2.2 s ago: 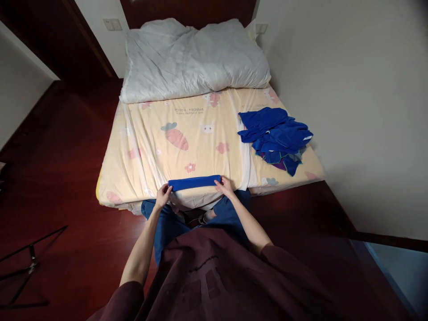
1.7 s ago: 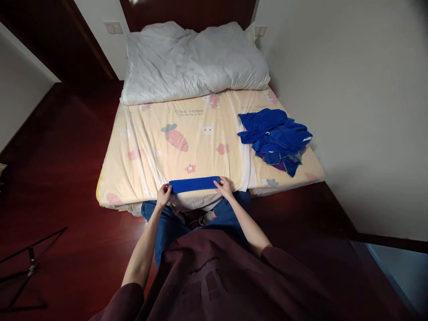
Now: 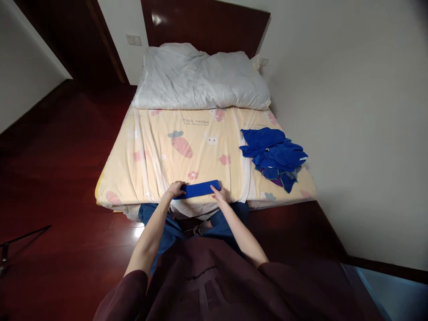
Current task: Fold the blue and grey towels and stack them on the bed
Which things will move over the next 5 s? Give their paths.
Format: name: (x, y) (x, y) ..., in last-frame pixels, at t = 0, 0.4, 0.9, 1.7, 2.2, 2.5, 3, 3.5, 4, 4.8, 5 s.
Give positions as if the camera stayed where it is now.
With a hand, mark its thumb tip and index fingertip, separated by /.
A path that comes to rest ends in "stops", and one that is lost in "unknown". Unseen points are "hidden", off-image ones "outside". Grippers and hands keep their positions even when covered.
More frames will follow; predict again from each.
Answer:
blue towel: (198, 189) (191, 183) (145, 170) (131, 167) (133, 157) stops
blue towel: (287, 155) (287, 155) (287, 155) (287, 155) (287, 155) (287, 155) (284, 154) (291, 155) (272, 167) (205, 212) (200, 207)
left hand: (184, 193)/(186, 186) (182, 194)/(184, 183) (143, 185)/(141, 182) (129, 178)/(127, 175) (166, 219)/(168, 212) (189, 227)/(195, 228) (189, 228)/(193, 230) (195, 228)/(198, 230) (190, 229)/(193, 230) (200, 213)/(202, 211) (176, 213)/(181, 207)
right hand: (211, 186)/(214, 187) (195, 178)/(198, 175) (134, 168)/(135, 160) (110, 159)/(112, 149) (177, 193)/(180, 187) (240, 197)/(240, 196) (283, 164)/(285, 160) (314, 156)/(314, 150) unknown

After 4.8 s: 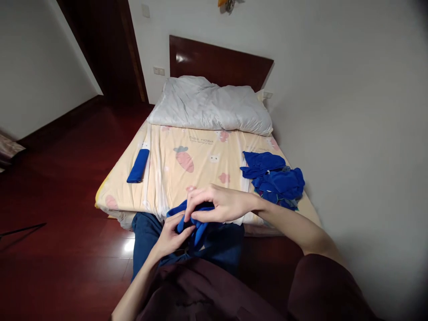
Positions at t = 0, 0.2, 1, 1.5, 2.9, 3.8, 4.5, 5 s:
blue towel: (196, 225) (192, 219) (204, 199) (200, 207) (192, 190) (192, 195) (197, 187) (197, 188)
left hand: (190, 224)/(192, 222) (169, 222)/(174, 217) (120, 213)/(129, 208) (113, 196)/(115, 196) (140, 202)/(141, 199) (152, 176)/(151, 176) (155, 161)/(154, 161) (194, 183)/(195, 176)
right hand: (195, 215)/(187, 225) (204, 194)/(198, 198) (256, 171)/(259, 172) (264, 203)/(263, 204) (241, 208)/(237, 207) (237, 187)/(236, 185) (241, 175)/(242, 175) (193, 181)/(192, 174)

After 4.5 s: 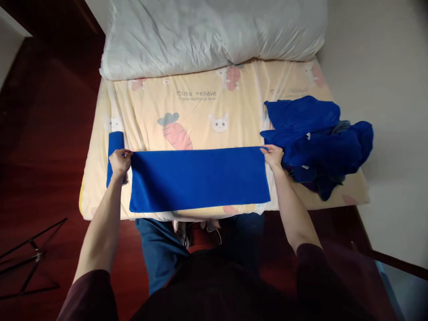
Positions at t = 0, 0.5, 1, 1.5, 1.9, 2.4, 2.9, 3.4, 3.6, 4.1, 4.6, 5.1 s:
left hand: (131, 154)/(131, 154) (194, 176)/(194, 164) (151, 163)/(139, 155) (179, 161)/(173, 148) (195, 186)/(194, 173) (150, 198)/(141, 186) (147, 203)/(139, 192) (162, 247)/(165, 240) (161, 245)/(164, 239) (162, 246)/(165, 239) (181, 179)/(185, 176) (197, 157)/(199, 155)
right hand: (260, 149)/(261, 148) (192, 173)/(188, 162) (249, 158)/(251, 150) (221, 157)/(227, 147) (193, 184)/(194, 170) (253, 185)/(258, 175) (253, 187)/(258, 178) (205, 236)/(202, 230) (205, 220)/(204, 218) (201, 206)/(201, 206) (202, 207)/(198, 204) (203, 206)/(200, 202)

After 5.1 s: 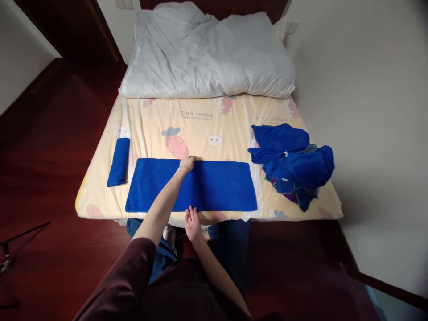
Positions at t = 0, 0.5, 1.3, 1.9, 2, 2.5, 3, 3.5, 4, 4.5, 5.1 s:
blue towel: (194, 185) (193, 184) (194, 186) (183, 171) (184, 169) (182, 168) (186, 215) (187, 204) (186, 152) (188, 186) (189, 190)
left hand: (194, 164)/(195, 163) (194, 158)/(195, 158) (183, 148)/(185, 148) (118, 147)/(119, 131) (111, 148)/(110, 130) (91, 140)/(103, 131) (103, 215)/(112, 196) (136, 178)/(133, 173) (125, 169)/(125, 157) (161, 211)/(160, 210) (158, 218)/(157, 216)
right hand: (195, 209)/(193, 205) (195, 211)/(192, 208) (207, 213)/(205, 215) (250, 148)/(248, 147) (254, 139)/(256, 133) (259, 143)/(255, 138) (263, 206)/(260, 189) (231, 169)/(237, 168) (244, 168)/(246, 159) (212, 212)/(216, 210) (216, 214)/(218, 210)

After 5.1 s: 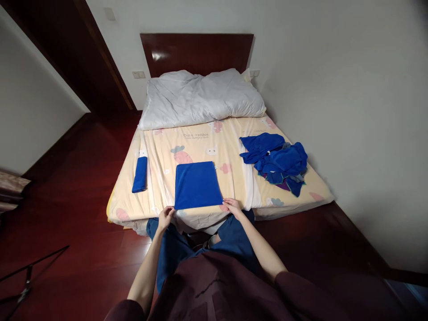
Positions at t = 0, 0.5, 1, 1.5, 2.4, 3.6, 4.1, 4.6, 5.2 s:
left hand: (176, 208)/(174, 210) (177, 210)/(174, 207) (177, 215)/(176, 213) (179, 208)/(178, 209) (179, 172)/(177, 174) (177, 166)/(176, 163) (190, 172)/(185, 166) (195, 182)/(192, 175) (181, 207)/(177, 198)
right hand: (221, 202)/(223, 201) (223, 203)/(223, 203) (224, 208)/(225, 208) (220, 201)/(222, 202) (210, 168)/(212, 171) (211, 162)/(211, 162) (202, 170)/(204, 164) (199, 178)/(199, 170) (210, 195)/(211, 187)

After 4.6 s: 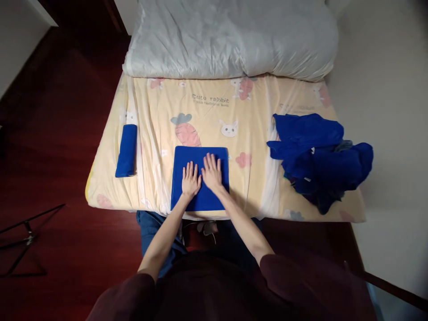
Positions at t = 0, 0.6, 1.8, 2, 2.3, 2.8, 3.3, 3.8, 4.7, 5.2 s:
blue towel: (201, 178) (200, 183) stops
left hand: (198, 176)/(195, 164) (176, 207)/(173, 195) (174, 216)/(181, 208) (175, 213)/(182, 205) (170, 212)/(178, 204) (172, 209)/(176, 205) (170, 205)/(172, 202) (172, 204)/(169, 200) (173, 211)/(179, 200) (172, 209)/(177, 196)
right hand: (205, 170)/(205, 159) (215, 197)/(219, 186) (226, 212)/(221, 202) (224, 211)/(219, 201) (230, 212)/(223, 203) (231, 215)/(223, 207) (229, 206)/(228, 204) (229, 205)/(228, 204) (227, 211)/(221, 202) (225, 211)/(223, 198)

